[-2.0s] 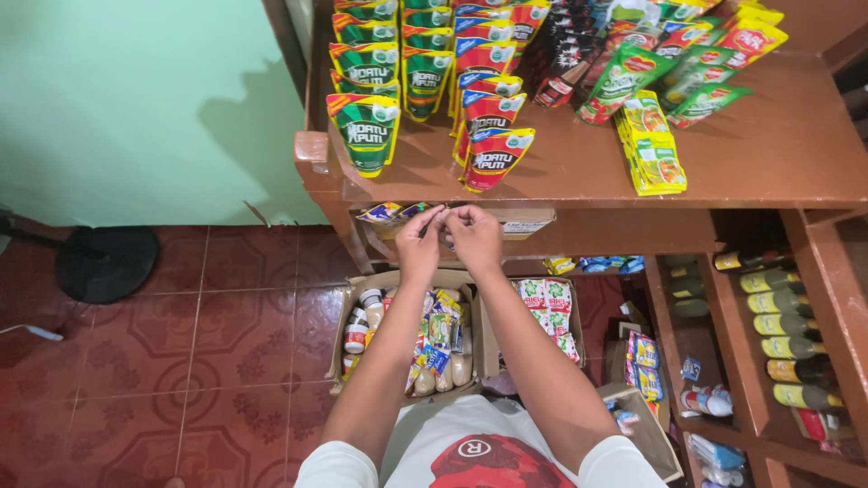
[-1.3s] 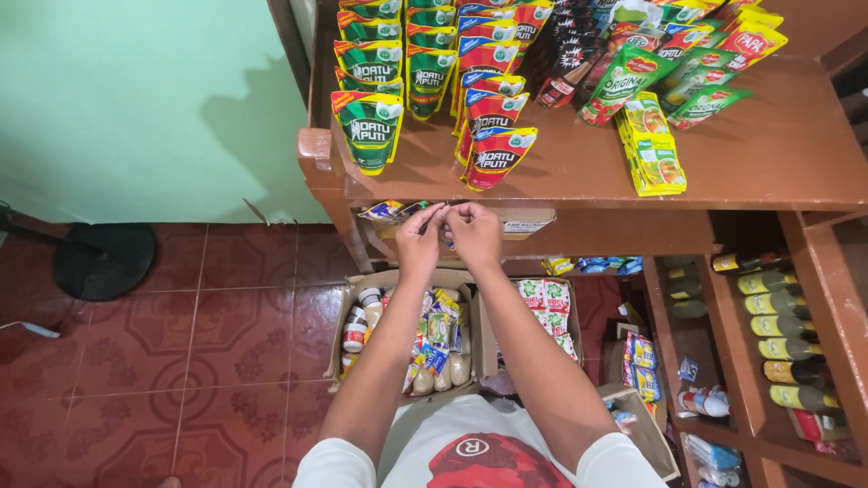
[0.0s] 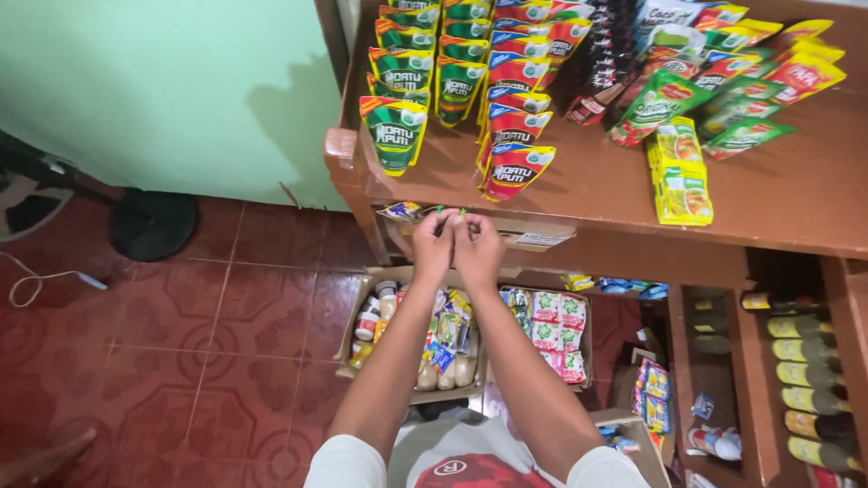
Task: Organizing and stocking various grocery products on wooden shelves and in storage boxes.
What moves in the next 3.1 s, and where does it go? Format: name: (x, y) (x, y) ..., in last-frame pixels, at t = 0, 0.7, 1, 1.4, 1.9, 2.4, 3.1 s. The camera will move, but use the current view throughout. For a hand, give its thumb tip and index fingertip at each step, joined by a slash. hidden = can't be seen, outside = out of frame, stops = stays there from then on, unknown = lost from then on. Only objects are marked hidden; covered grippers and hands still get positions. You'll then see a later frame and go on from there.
small green push pin: (461, 211) (488, 219) (503, 219) (506, 223) (515, 222) (508, 227) (490, 221)
left hand: (453, 218)/(455, 215) (481, 224)/(484, 218) (494, 228)/(497, 222) (482, 240)/(478, 234) (513, 214)/(521, 208) (500, 208)/(500, 201) (468, 187)/(476, 197)
right hand: (456, 221)/(462, 221) (493, 224)/(496, 226) (507, 222)/(509, 224) (515, 221)/(505, 222) (521, 221)/(517, 224) (506, 225)/(502, 230) (489, 223)/(488, 227)

